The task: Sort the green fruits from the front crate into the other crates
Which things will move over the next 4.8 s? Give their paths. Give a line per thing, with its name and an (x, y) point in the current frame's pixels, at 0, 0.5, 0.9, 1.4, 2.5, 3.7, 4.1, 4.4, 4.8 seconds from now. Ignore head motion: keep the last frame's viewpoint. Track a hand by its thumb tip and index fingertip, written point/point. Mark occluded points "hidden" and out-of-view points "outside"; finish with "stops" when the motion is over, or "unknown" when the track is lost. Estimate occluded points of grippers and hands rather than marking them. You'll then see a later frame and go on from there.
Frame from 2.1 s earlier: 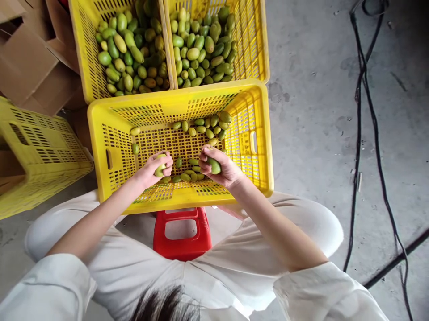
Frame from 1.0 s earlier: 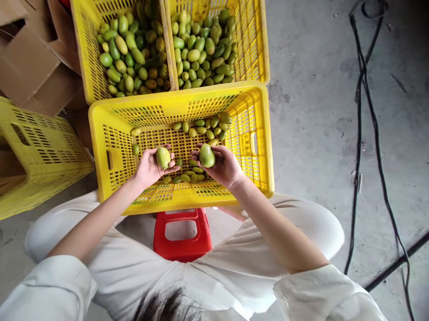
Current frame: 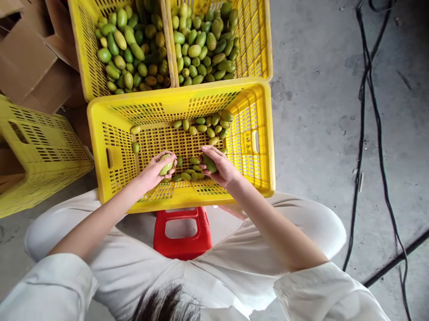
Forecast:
pale yellow-green mango: (166, 165) (159, 154) (168, 154) (167, 162) (170, 159) (165, 160) (155, 159) (160, 167) (158, 160)
green mango: (209, 163) (216, 161) (209, 151) (212, 159) (215, 150) (208, 148) (217, 157) (211, 165) (218, 159)
left hand: (176, 156)/(174, 158) (169, 149)/(166, 146) (177, 165)/(175, 144) (176, 157)/(176, 162) (172, 150)/(175, 148) (173, 154)/(174, 151) (168, 151)/(163, 151) (173, 153)/(168, 160) (168, 145)/(165, 153)
right hand: (202, 148)/(203, 150) (207, 143)/(211, 149) (209, 149)/(205, 136) (206, 147)/(202, 147) (209, 146)/(210, 142) (204, 153)/(205, 134) (210, 147)/(210, 149) (209, 140)/(207, 155) (210, 141)/(210, 145)

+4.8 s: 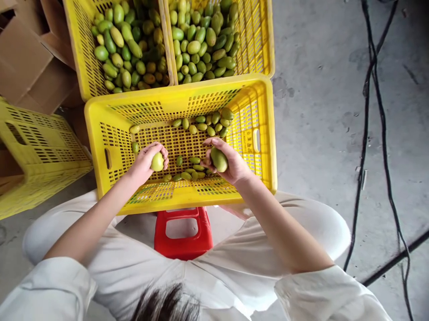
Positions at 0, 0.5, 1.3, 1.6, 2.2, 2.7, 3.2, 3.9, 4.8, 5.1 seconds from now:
pale yellow-green mango: (157, 161) (166, 161) (162, 154) (162, 159) (159, 159) (160, 163) (163, 164) (151, 160) (153, 161) (158, 156)
green mango: (219, 160) (208, 162) (209, 150) (216, 160) (214, 151) (210, 159) (209, 174) (220, 162) (216, 163) (216, 145)
left hand: (167, 146)/(164, 154) (169, 147)/(174, 150) (165, 144)/(167, 145) (170, 151)/(167, 153) (168, 148)/(167, 151) (159, 139)/(169, 157) (171, 151)/(171, 158) (156, 143)/(156, 153) (161, 144)/(155, 151) (158, 141)/(162, 146)
right hand: (210, 141)/(209, 145) (201, 149)/(202, 151) (208, 146)/(207, 139) (206, 144)/(209, 152) (212, 139)/(213, 138) (209, 137)/(205, 151) (197, 146)/(202, 166) (217, 131)/(216, 151) (209, 138)/(209, 152) (211, 144)/(213, 135)

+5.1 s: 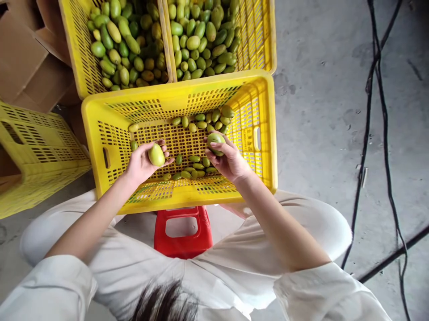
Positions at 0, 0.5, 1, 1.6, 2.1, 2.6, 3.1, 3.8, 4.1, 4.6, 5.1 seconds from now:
pale yellow-green mango: (156, 155) (149, 161) (153, 164) (166, 157) (151, 155) (160, 158) (154, 154) (143, 161) (140, 158) outside hidden
green mango: (216, 144) (213, 154) (211, 156) (211, 151) (217, 157) (212, 150) (215, 151) (191, 161) (118, 2) hidden hidden
left hand: (156, 140)/(160, 145) (148, 136)/(155, 151) (165, 150)/(162, 152) (167, 152)/(170, 148) (157, 134)/(160, 149) (166, 148)/(172, 156) (155, 137)/(158, 148) (143, 145)/(146, 149) (135, 146)/(140, 147) outside/(171, 24) (167, 180)/(165, 176)
right hand: (211, 142)/(212, 133) (208, 138)/(205, 146) (203, 151)/(205, 142) (214, 140)/(206, 137) (211, 135)/(208, 146) (214, 133)/(206, 141) (214, 135)/(212, 139) (190, 141)/(190, 147) (182, 94)/(179, 92) (213, 188)/(214, 179) (197, 180)/(198, 173)

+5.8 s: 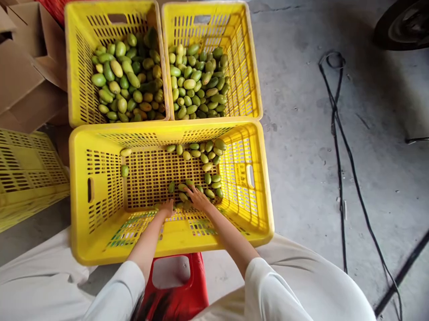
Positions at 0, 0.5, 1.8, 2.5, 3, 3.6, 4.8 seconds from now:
plump green mango: hidden (157, 194) (130, 240) (139, 233) (146, 214) (135, 217) (146, 231)
small olive-green mango: hidden (186, 191) (201, 232) (201, 229) (199, 198) (207, 209) (212, 224)
left hand: (178, 208)/(175, 205) (169, 195)/(164, 197) (149, 237)/(141, 219) (156, 226)/(147, 211) (152, 206)/(151, 205) (137, 214)/(142, 196) (152, 215)/(158, 217)
right hand: (192, 201)/(182, 188) (180, 196)/(182, 191) (200, 229)/(196, 211) (191, 227)/(189, 207) (204, 193)/(199, 181) (212, 212)/(204, 188) (201, 195)/(199, 210)

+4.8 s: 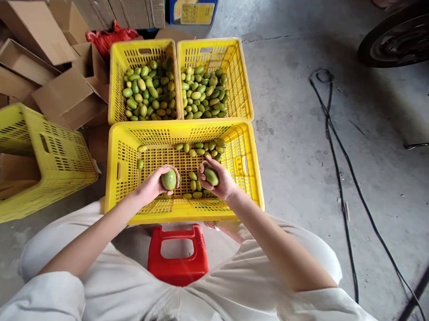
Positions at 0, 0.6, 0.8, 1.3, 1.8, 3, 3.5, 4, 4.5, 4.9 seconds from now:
plump green mango: (169, 179) (168, 176) (158, 178) (157, 178) (170, 177) (166, 170) (159, 172) (165, 182) (172, 189) (167, 169)
small olive-green mango: (211, 177) (213, 171) (212, 170) (208, 167) (202, 175) (205, 166) (207, 169) (208, 176) (211, 173) (209, 170)
left hand: (173, 168)/(176, 173) (169, 165)/(174, 167) (166, 163)/(165, 172) (165, 162)/(165, 173) (176, 168)/(175, 167) (165, 162)/(168, 160) (158, 160)/(161, 163) (173, 160)/(173, 175) (186, 179)/(180, 181) (167, 160)/(171, 159)
right hand: (204, 156)/(203, 170) (204, 161)/(210, 162) (209, 149)/(204, 162) (210, 160)/(207, 153) (192, 161)/(191, 160) (200, 162)/(201, 153) (204, 153)/(198, 157) (205, 150)/(200, 166) (205, 150)/(204, 164) (200, 159)/(201, 156)

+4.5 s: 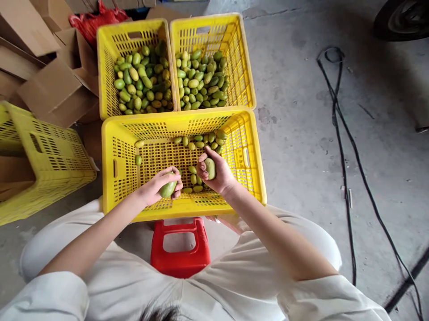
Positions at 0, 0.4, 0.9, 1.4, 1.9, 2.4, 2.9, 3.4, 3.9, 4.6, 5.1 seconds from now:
plump green mango: (168, 187) (163, 166) (164, 167) (161, 166) (160, 180) (162, 178) (168, 165) (154, 166) (153, 164) (161, 171) (160, 169)
left hand: (183, 176)/(177, 178) (162, 156)/(166, 155) (160, 157)/(167, 157) (161, 154)/(169, 154) (170, 158)/(169, 173) (173, 165)/(169, 168) (171, 161)/(173, 155) (152, 158)/(154, 155) (157, 155)/(159, 158) (169, 158)/(171, 166) (171, 163)/(165, 160)
right hand: (202, 144)/(201, 159) (197, 154)/(198, 150) (204, 146)/(200, 148) (208, 143)/(201, 148) (201, 150)/(197, 160) (198, 149)/(195, 158) (190, 161)/(197, 160) (200, 150)/(198, 153) (205, 150)/(201, 154) (202, 151)/(200, 157) (203, 153)/(199, 159)

